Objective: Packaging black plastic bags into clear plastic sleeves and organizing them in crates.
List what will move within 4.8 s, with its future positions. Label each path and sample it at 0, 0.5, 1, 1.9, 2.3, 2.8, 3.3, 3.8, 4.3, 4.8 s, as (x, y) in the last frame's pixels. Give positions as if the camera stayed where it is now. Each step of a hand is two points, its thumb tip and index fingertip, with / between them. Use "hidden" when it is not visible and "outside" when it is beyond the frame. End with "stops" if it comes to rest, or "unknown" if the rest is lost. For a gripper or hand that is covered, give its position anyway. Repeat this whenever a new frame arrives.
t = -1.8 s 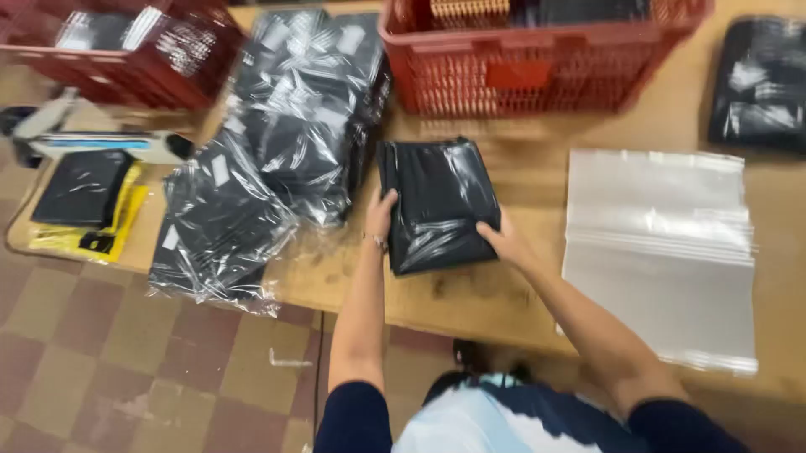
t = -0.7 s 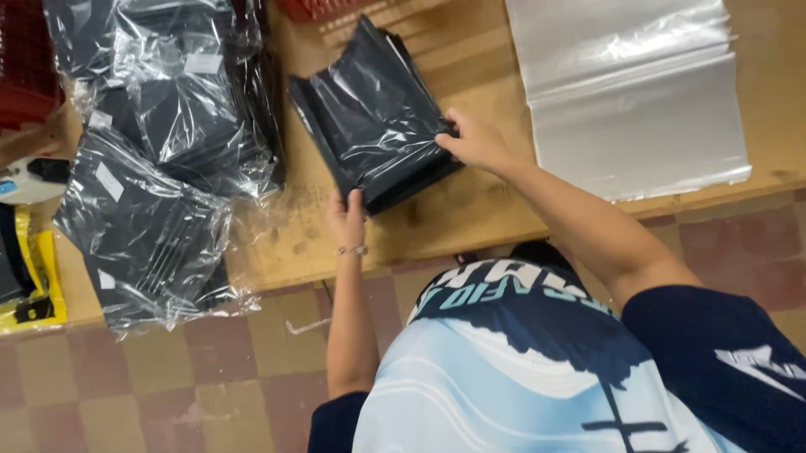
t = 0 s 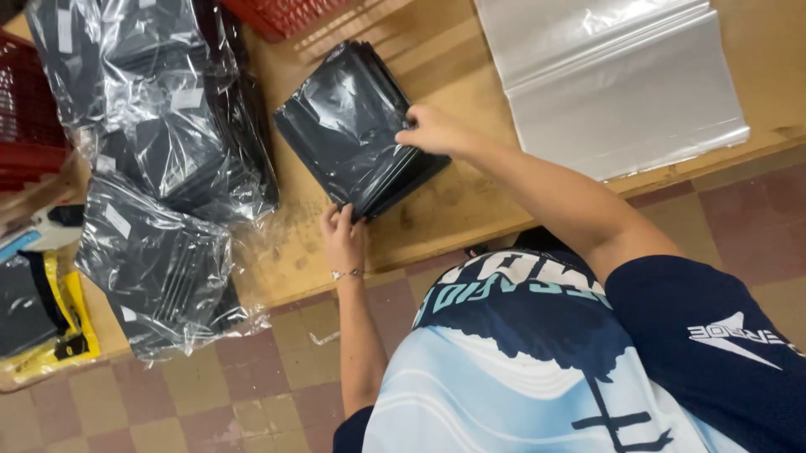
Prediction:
stack of folded black plastic bags: (358, 130) (357, 131) (356, 132) (387, 181) (392, 173) stops
clear plastic sleeve: (626, 101) (626, 101) (626, 101) (626, 101) (609, 112) (616, 115) outside (513, 107) (385, 156) (360, 149)
left hand: (362, 218)/(350, 205) (363, 224)/(354, 206) (368, 227)/(345, 198) (386, 270)/(368, 235) (560, 181)/(570, 168) (588, 123)/(581, 124) outside (539, 172)/(521, 177) (390, 204)/(396, 198) (325, 205)/(325, 197)
right hand: (393, 138)/(404, 125) (411, 148)/(420, 131) (407, 154)/(424, 127) (470, 177)/(474, 172) (629, 32)/(636, 21) (632, 127)/(633, 115) outside (546, 157)/(569, 154) (453, 179)/(459, 170) (434, 151)/(444, 145)

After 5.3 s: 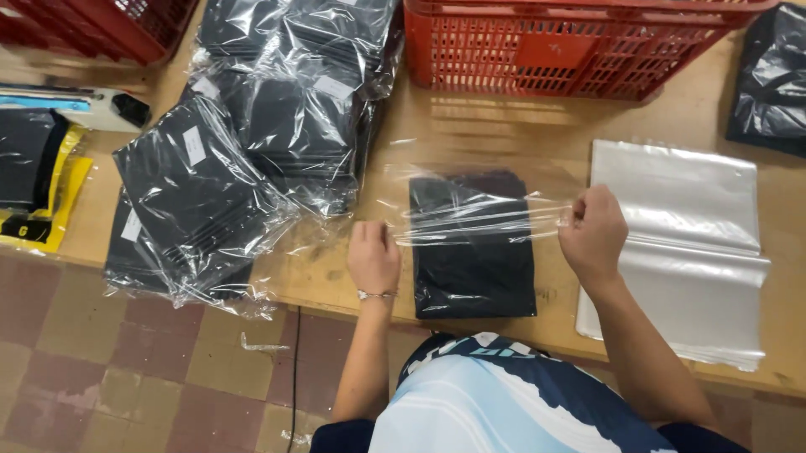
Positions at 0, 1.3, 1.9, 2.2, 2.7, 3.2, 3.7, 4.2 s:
stack of folded black plastic bags: (472, 247) (466, 258) (463, 260) (460, 254) (467, 258) (471, 256) (465, 257) (458, 265)
clear plastic sleeve: (476, 208) (468, 225) (468, 231) (468, 227) (474, 229) (481, 226) (476, 228) (467, 239)
left hand: (386, 236)/(385, 230) (412, 199)/(410, 196) (413, 192)/(418, 193) (416, 191)/(411, 188) (423, 192)/(413, 201) (429, 185)/(413, 199) (407, 226)/(411, 215) (400, 235)/(393, 237)
right hand: (576, 207)/(580, 213) (512, 178)/(514, 178) (528, 195)/(525, 208) (521, 197)/(528, 209) (516, 196)/(531, 212) (521, 192)/(537, 212) (531, 211)/(532, 213) (522, 230)/(524, 228)

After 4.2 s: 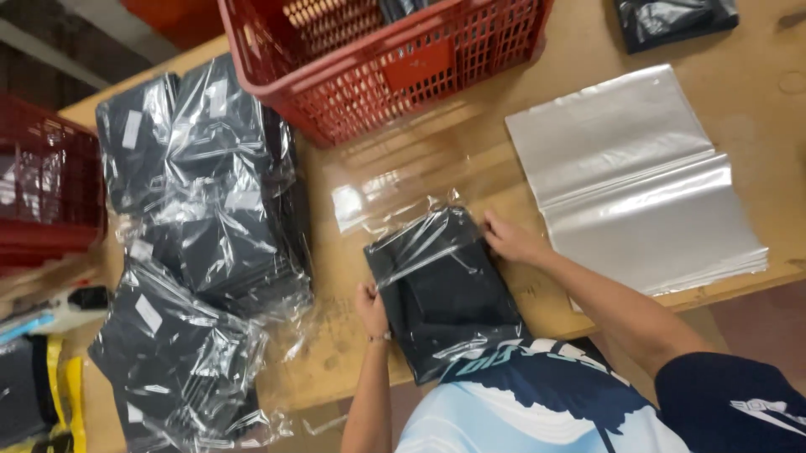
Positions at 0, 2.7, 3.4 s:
stack of folded black plastic bags: (443, 292) (419, 225) (419, 225)
clear plastic sleeve: (435, 271) (478, 224) (483, 244)
small white paper label: hidden outside (565, 293)
left hand: (380, 287)/(373, 295) (508, 272)/(507, 276) (530, 341)/(526, 349)
right hand: (485, 234)/(485, 230) outside (529, 282)/(511, 270)

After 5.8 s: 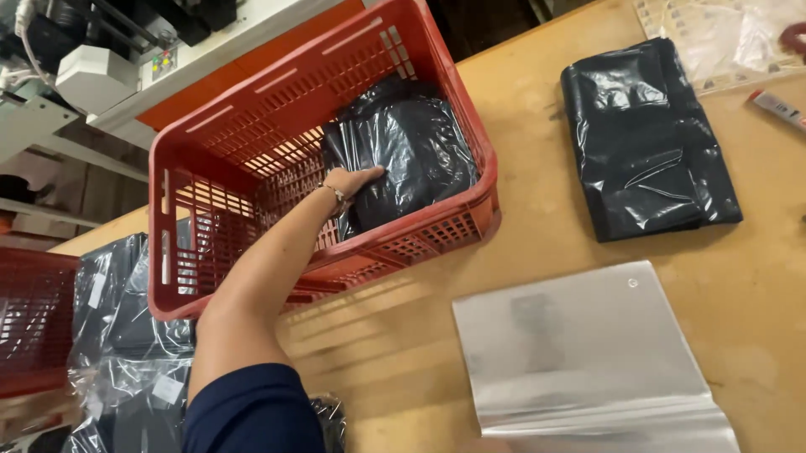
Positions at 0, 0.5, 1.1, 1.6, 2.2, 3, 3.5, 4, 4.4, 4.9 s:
stack of folded black plastic bags: (405, 157) (397, 151) (301, 92) outside (427, 437) (415, 421) (417, 434) outside stops
stack of folded black plastic bags: hidden hidden (368, 181) (368, 181) (368, 181) (379, 165) (321, 146) outside outside outside
left hand: (386, 171)/(354, 181) (388, 163)/(353, 162) (217, 42)/(195, 41) outside/(245, 441) (298, 242)/(301, 237) (419, 216)/(433, 194) (293, 138)/(283, 112) outside outside outside

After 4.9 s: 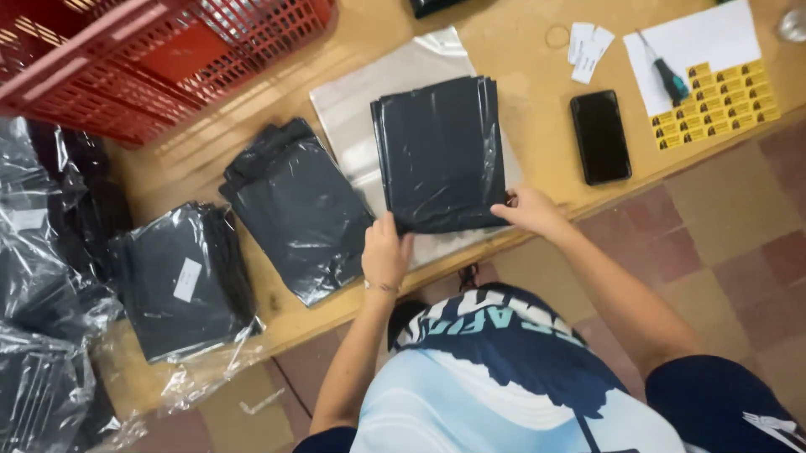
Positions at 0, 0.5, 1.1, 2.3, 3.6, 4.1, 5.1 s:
stack of folded black plastic bags: (300, 211) (300, 211) (307, 207) (297, 195) (289, 203) (292, 210) (259, 224)
stack of folded black plastic bags: (438, 155) (435, 145) (437, 143) (465, 135) stops
left hand: (409, 238)/(389, 213) (415, 200)/(390, 206) (370, 238)/(358, 226) (291, 262)/(280, 262) (272, 245)/(266, 248) (287, 274)/(285, 273) (245, 216)/(233, 195)
right hand: (492, 208)/(507, 200) (477, 166)/(473, 160) (489, 188)/(505, 172) (347, 205)/(354, 183) (343, 214)/(348, 195) (355, 209)/(364, 203) (318, 223)/(310, 196)

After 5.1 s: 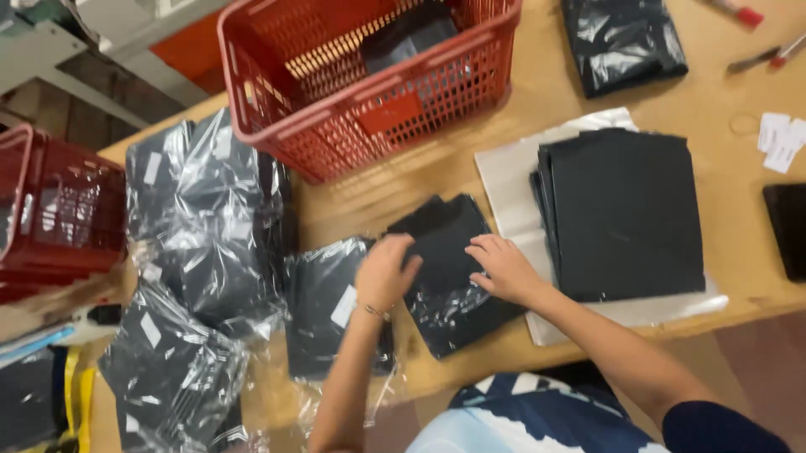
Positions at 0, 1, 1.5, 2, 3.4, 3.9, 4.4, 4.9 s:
stack of folded black plastic bags: (451, 271) (504, 273) stops
stack of folded black plastic bags: (409, 38) (427, 41) (440, 10) (506, 141) (635, 206) (640, 203) (638, 204) (587, 194)
left hand: (417, 260)/(412, 239) (425, 111)/(432, 99) (397, 7)/outside (511, 261)/(503, 223) (496, 299)/(486, 281) (563, 289)/(569, 274) (579, 244)/(539, 240) (528, 227)/(515, 232)
right hand: (472, 278)/(469, 250) (454, 58)/(459, 32) (452, 60)/(454, 23) (532, 138)/(523, 127) (642, 238)/(651, 228) (672, 246)/(699, 237) (679, 210)/(687, 214) (622, 207)/(622, 184)

